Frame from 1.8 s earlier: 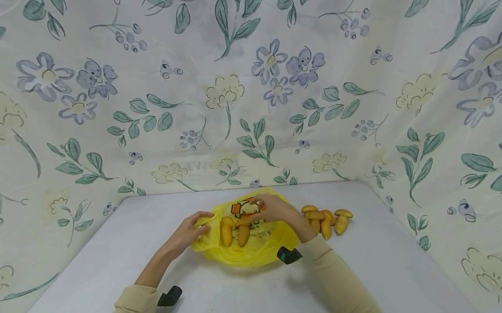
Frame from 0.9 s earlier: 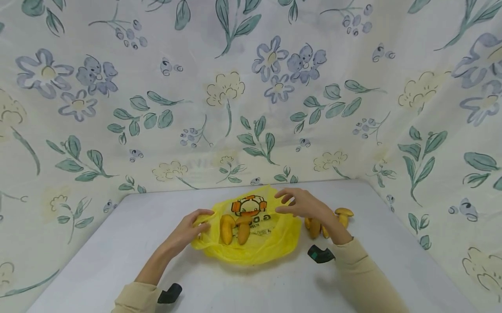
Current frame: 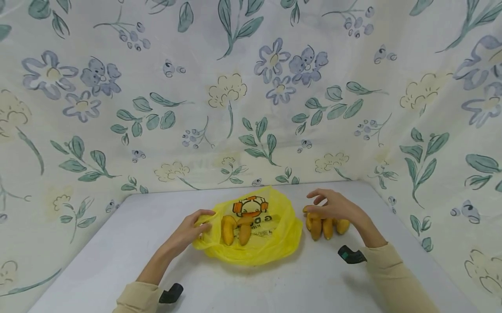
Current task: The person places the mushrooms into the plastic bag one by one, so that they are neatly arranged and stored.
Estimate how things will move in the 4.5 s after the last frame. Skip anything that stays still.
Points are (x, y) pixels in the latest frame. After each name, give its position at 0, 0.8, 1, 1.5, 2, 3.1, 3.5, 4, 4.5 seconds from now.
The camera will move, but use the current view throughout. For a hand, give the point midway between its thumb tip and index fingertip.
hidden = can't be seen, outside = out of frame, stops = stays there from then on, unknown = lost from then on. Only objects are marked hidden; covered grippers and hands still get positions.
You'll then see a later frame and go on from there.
yellow-brown mushroom: (343, 225) (343, 225) (343, 225) (343, 225) (344, 222) (347, 223) (348, 222) (348, 221) (349, 216)
right hand: (293, 202) (315, 204) (320, 205) (326, 212) (326, 216) (329, 219) (329, 219) (330, 218) (330, 212)

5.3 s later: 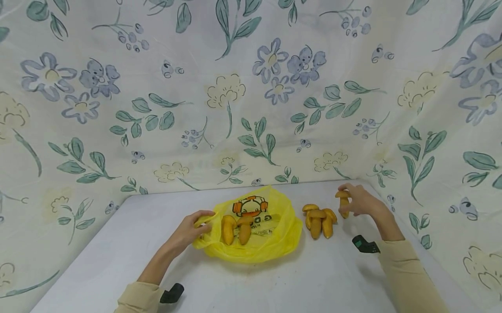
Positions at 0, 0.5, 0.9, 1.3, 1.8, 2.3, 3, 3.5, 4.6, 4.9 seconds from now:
yellow-brown mushroom: (344, 203) (341, 200) (336, 199) (332, 200) (325, 202) (322, 204) (313, 200) (299, 201) (274, 203) (272, 205)
right hand: (325, 200) (322, 196) (316, 194) (312, 195) (305, 199) (303, 200) (293, 197) (281, 197) (257, 198) (254, 201)

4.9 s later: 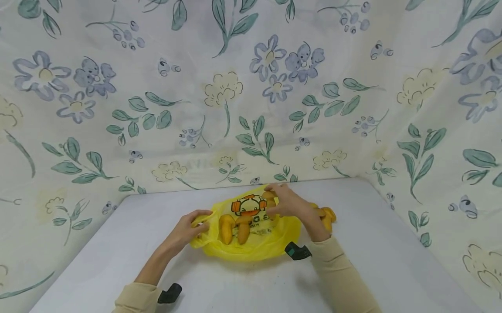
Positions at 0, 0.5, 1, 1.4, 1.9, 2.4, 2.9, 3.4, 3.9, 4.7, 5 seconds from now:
yellow-brown mushroom: (271, 204) (266, 209) (260, 217) (259, 221) (258, 223) stops
right hand: (252, 200) (249, 205) (243, 213) (241, 217) (241, 218) (241, 218) (240, 220) (240, 219) (240, 216) (241, 212) (247, 210)

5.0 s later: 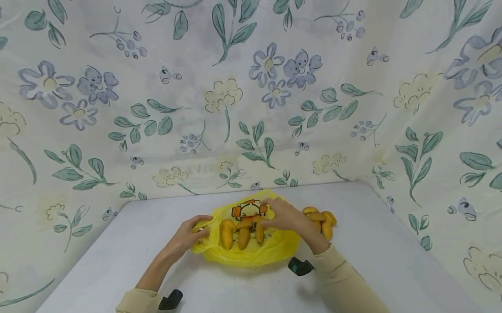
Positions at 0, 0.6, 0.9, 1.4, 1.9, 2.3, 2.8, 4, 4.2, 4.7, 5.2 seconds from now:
right hand: (248, 214) (263, 210) (272, 209) (283, 210) (291, 210) (297, 211) (302, 214) (308, 222) stops

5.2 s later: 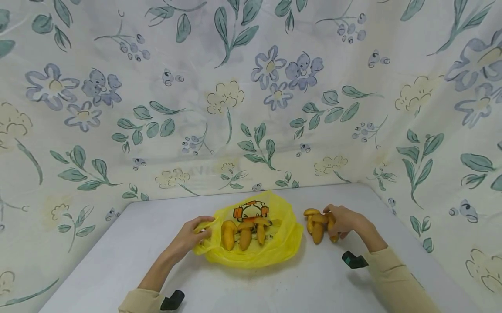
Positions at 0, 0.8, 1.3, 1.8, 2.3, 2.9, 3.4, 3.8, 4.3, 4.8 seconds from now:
yellow-brown mushroom: (333, 227) (334, 225) (335, 224) (336, 222) (337, 219) (336, 216) (335, 212) (333, 211) (332, 211) (328, 210)
right hand: (313, 223) (316, 221) (317, 219) (317, 217) (318, 216) (317, 212) (316, 210) (314, 209) (312, 208) (309, 208)

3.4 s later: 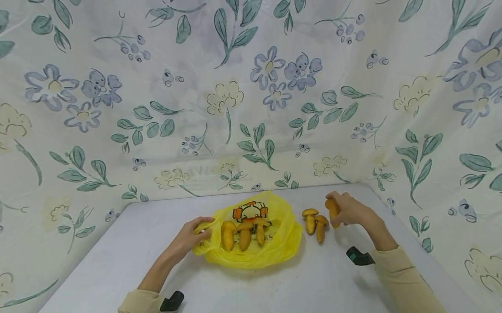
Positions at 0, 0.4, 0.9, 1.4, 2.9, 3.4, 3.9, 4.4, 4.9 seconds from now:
yellow-brown mushroom: (334, 212) (332, 211) (331, 211) (327, 210) (317, 210) (311, 207) (306, 205) (298, 202) (293, 203)
right hand: (316, 210) (314, 209) (312, 208) (308, 208) (299, 207) (292, 204) (288, 201) (281, 198) (276, 199)

